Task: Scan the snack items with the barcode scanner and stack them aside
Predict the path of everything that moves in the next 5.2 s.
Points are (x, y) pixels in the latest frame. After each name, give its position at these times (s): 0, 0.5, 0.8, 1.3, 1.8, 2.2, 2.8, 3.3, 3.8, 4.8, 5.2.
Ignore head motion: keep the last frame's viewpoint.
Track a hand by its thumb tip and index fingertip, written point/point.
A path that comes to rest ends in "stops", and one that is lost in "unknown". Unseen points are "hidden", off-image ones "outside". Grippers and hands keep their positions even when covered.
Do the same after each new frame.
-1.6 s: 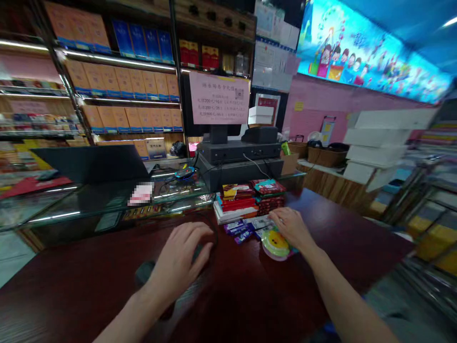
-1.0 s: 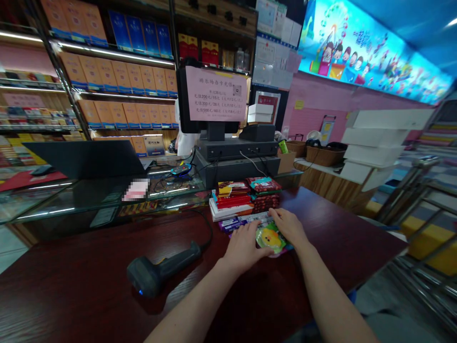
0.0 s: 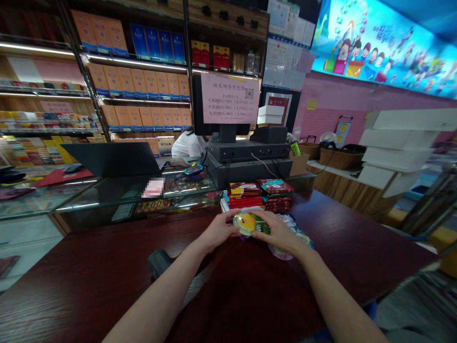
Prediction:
black handheld barcode scanner: (161, 264) (161, 264) (161, 264) (161, 264) (161, 264) (161, 264) (161, 264) (164, 269) (162, 270) (161, 248) (156, 274)
green lollipop pack with yellow duck: (251, 224) (219, 220) (192, 220) (180, 214) (178, 214) (173, 221) (168, 222) (156, 218) (154, 220) stops
left hand: (243, 231)/(243, 213) (202, 227)/(206, 208) (170, 226)/(175, 209) (157, 220)/(161, 212) (157, 227)/(150, 207) (163, 239)/(155, 206) (159, 236)/(154, 210) (146, 231)/(142, 209) (143, 232)/(140, 209) (137, 231)/(136, 209) (137, 232)/(135, 209)
right hand: (252, 232)/(249, 212) (231, 230)/(227, 209) (204, 231)/(202, 212) (197, 207)/(195, 209) (195, 212)/(194, 216) (190, 215)/(189, 220) (193, 217)/(193, 209) (196, 282)/(182, 253) (187, 273)/(175, 258) (191, 249)/(184, 236) (189, 277)/(178, 258)

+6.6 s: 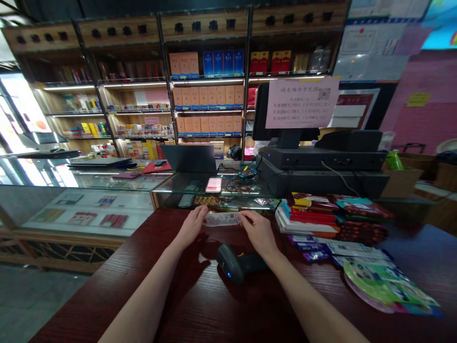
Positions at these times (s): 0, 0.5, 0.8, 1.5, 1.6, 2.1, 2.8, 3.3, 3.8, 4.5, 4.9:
green lollipop pack with yellow duck: (222, 219) (194, 231) (187, 235) (182, 249) (182, 249) (182, 251) stops
left hand: (206, 209)/(208, 208) (186, 216)/(187, 220) (184, 230)/(183, 222) (170, 260)/(181, 232) (170, 261)/(182, 232) (168, 263)/(182, 234) (168, 263)/(182, 234) (185, 244)/(193, 225) (222, 227)/(228, 218) (283, 240)/(291, 234) (331, 268)/(333, 250)
right hand: (241, 215)/(236, 218) (213, 231)/(205, 222) (200, 246)/(198, 227) (196, 267)/(191, 252) (197, 267)/(192, 252) (196, 270)/(192, 256) (194, 270)/(191, 259) (208, 247)/(202, 241) (249, 231)/(241, 223) (315, 230)/(305, 226) (354, 238)/(341, 232)

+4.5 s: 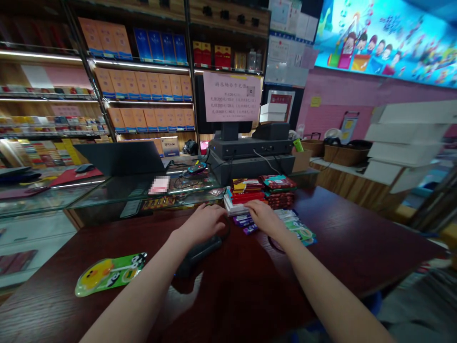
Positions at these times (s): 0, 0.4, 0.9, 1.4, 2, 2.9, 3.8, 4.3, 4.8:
green lollipop pack with panda: (298, 233) (298, 233) (288, 235) (289, 237) (275, 233) (216, 217) (182, 213) (182, 219) (170, 216)
left hand: (222, 224)/(230, 217) (258, 235)/(260, 221) (290, 255)/(279, 222) (289, 252)/(279, 223) (260, 244)/(264, 222) (200, 228)/(207, 203) (173, 228)/(165, 200) (172, 226)/(175, 204) (160, 227)/(159, 205)
right hand: (249, 209)/(243, 207) (275, 207)/(268, 205) (293, 210)/(293, 209) (293, 211)/(295, 212) (279, 209)/(279, 208) (225, 230)/(221, 204) (196, 203)/(192, 217) (195, 202)/(188, 224) (201, 209)/(198, 210)

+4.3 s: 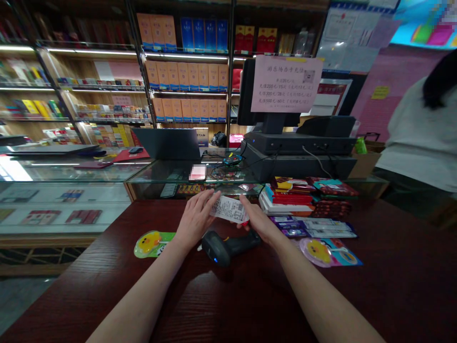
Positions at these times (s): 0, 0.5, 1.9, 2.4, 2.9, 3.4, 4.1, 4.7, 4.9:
black handheld barcode scanner: (228, 248) (228, 248) (236, 231) (237, 229) (234, 248) (237, 251) stops
green lollipop pack with panda: (228, 209) (216, 203) (203, 203) (203, 203) (202, 202) (207, 203) (227, 210) (221, 203) (213, 204)
left hand: (214, 214)/(220, 193) (202, 212)/(204, 192) (188, 212)/(193, 193) (189, 211)/(194, 192) (187, 212)/(192, 191) (194, 212)/(196, 192) (212, 217)/(212, 193) (198, 205)/(198, 205) (188, 204)/(190, 204)
right hand: (240, 195)/(230, 215) (245, 203)/(239, 203) (245, 240)/(238, 222) (243, 240)/(239, 224) (245, 254)/(234, 236) (244, 231)/(236, 222) (245, 212)/(242, 219) (247, 209)/(240, 203) (238, 211)/(230, 206)

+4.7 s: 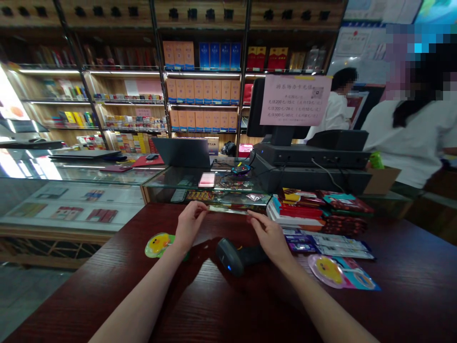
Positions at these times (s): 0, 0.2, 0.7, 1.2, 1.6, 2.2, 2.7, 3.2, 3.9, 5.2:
green lollipop pack with panda: (228, 210) (220, 210) (188, 218) (167, 235) (167, 244) (167, 246) (164, 243) stops
left hand: (206, 211)/(206, 211) (197, 209)/(199, 209) (164, 214)/(165, 212) (146, 224)/(147, 223) (144, 227)/(145, 228) (144, 230)/(146, 231) (157, 221)/(157, 222) (200, 213)/(199, 214) (255, 224)/(252, 222) (345, 285)/(331, 258)
right hand: (253, 218)/(246, 212) (244, 219)/(237, 214) (206, 229)/(201, 219) (184, 247)/(184, 244) (184, 254)/(184, 249) (189, 259)/(187, 251) (194, 247)/(190, 241) (224, 224)/(217, 217) (283, 226)/(273, 222) (328, 236)/(316, 231)

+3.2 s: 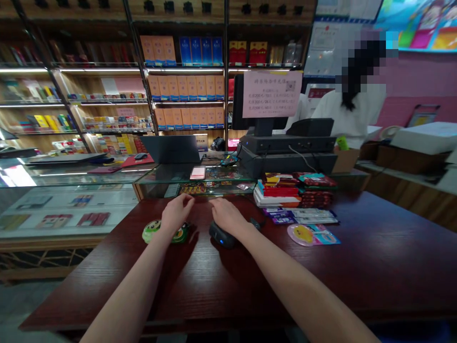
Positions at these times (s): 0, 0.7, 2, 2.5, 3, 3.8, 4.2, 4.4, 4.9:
pink and blue lollipop pack with yellow duck: (313, 234) (313, 234) (308, 232) (293, 218) (262, 202) (225, 200) (221, 202) (220, 202) (218, 195)
left hand: (193, 200)/(192, 202) (242, 204)/(240, 204) (314, 242)/(304, 225) (287, 224)/(291, 207) (248, 206)/(254, 193) (214, 211)/(214, 188) (211, 214)/(212, 190) (212, 214)/(210, 190) (207, 201)/(206, 189)
right hand: (215, 207)/(208, 203) (266, 205)/(258, 203) (303, 209)/(294, 207) (298, 206)/(292, 204) (269, 214)/(267, 193) (235, 209)/(231, 190) (232, 210)/(227, 190) (231, 210)/(227, 191) (232, 197)/(228, 196)

